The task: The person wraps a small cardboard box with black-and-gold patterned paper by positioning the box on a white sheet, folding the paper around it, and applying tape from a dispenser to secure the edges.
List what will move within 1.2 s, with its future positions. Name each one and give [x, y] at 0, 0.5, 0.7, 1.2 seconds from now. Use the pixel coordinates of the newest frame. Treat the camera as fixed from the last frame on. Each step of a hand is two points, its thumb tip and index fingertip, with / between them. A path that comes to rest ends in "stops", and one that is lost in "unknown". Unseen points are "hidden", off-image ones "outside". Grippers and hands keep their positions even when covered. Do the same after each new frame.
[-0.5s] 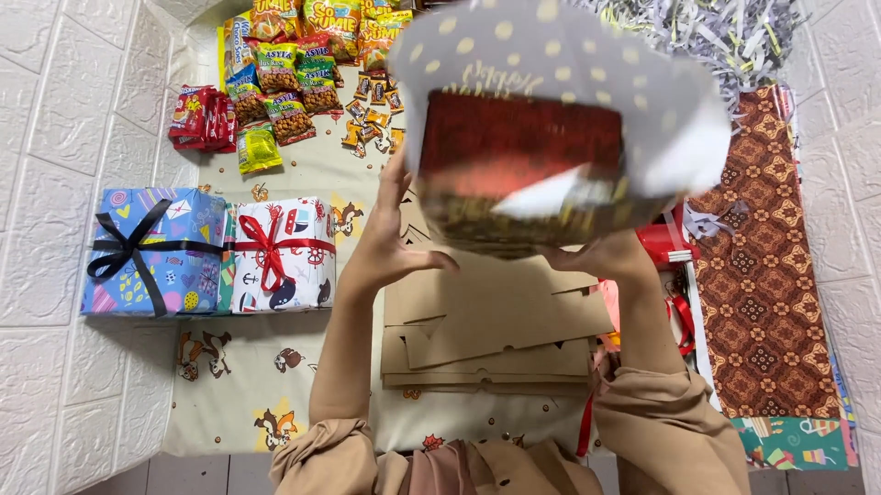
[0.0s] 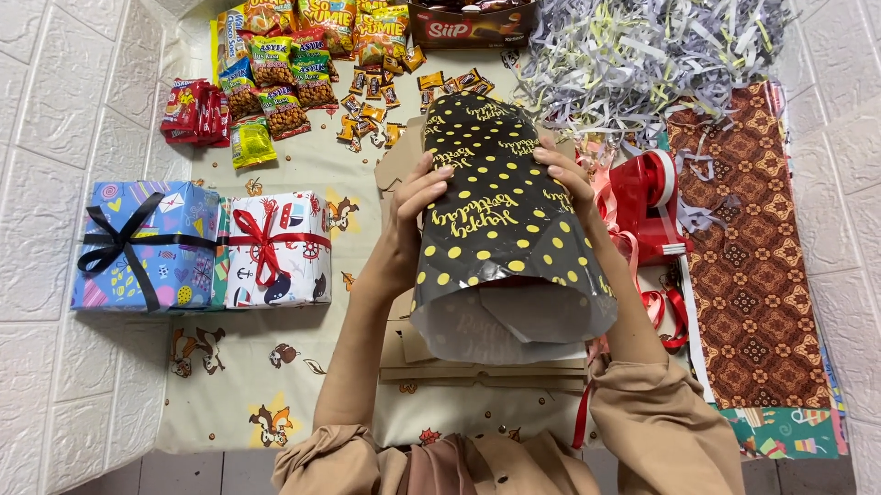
left hand: [463, 232]/[443, 184] [442, 227]/[429, 204] [450, 241]/[438, 211] [457, 245]/[439, 213]
right hand: [545, 188]/[550, 168] [595, 309]/[557, 302] [519, 317]/[486, 297] [521, 311]/[481, 277]

